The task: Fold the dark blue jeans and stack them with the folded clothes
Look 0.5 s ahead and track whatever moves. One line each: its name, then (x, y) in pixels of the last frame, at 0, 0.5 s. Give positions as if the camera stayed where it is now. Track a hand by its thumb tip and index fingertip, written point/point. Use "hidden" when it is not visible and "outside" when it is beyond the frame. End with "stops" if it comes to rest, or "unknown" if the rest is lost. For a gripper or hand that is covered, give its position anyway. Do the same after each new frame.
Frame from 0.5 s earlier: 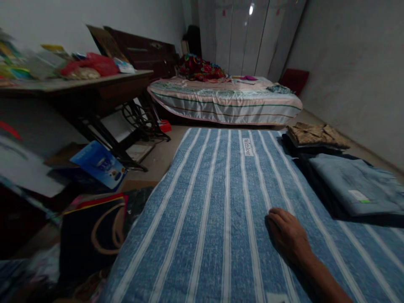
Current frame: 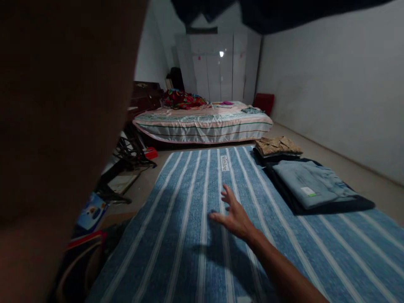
right hand: (216, 213)/(225, 185) (278, 200)/(272, 199)

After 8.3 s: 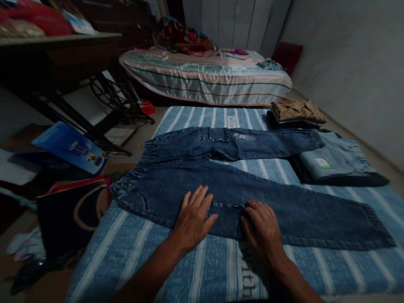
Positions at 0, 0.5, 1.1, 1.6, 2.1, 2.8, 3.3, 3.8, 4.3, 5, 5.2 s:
left hand: (215, 215)/(216, 198) (234, 220)/(239, 218) (231, 222)/(238, 214) (231, 221)/(240, 210) (234, 220)/(240, 208) (236, 218)/(240, 205) (238, 221)/(240, 205) stops
right hand: (247, 218)/(243, 212) (244, 214)/(240, 209) (243, 200)/(239, 201) (242, 207)/(244, 208) (244, 205)/(243, 208) (244, 211)/(245, 210) (245, 210)/(243, 215) (243, 208)/(243, 208) (243, 206)/(241, 210) (255, 218)/(251, 220) (252, 237)/(247, 237)

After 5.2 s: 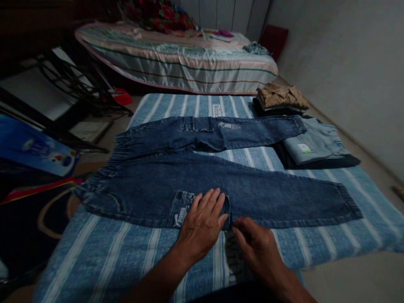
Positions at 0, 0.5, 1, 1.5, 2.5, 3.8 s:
left hand: (225, 214)/(226, 196) (224, 213)/(225, 196) (223, 212)/(225, 196) (222, 212)/(225, 196) (226, 214)/(226, 197) (233, 176)/(236, 171)
right hand: (237, 228)/(232, 229) (228, 229)/(228, 225) (227, 230)/(227, 228) (226, 229)/(230, 232) (231, 225)/(233, 234) (237, 193)/(235, 181)

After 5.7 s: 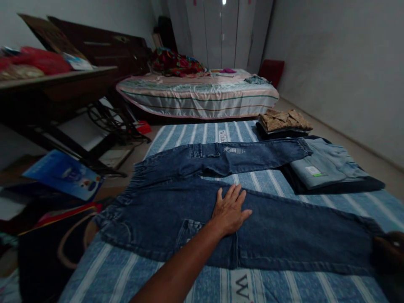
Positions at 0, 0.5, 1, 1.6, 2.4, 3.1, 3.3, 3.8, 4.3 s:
left hand: (251, 211)/(246, 192) (221, 207)/(222, 199) (205, 207)/(207, 199) (206, 208)/(207, 198) (209, 206)/(200, 190) (205, 205)/(199, 189) (205, 205)/(199, 189) (204, 201)/(196, 187) (190, 201)/(184, 189)

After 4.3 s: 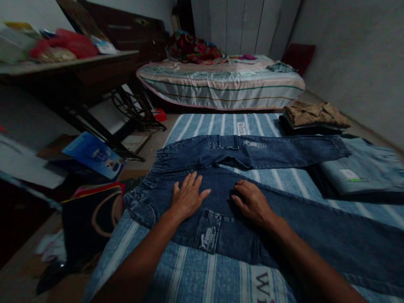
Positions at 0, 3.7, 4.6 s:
left hand: (208, 190)/(202, 177) (157, 179)/(152, 176) (226, 179)/(220, 169)

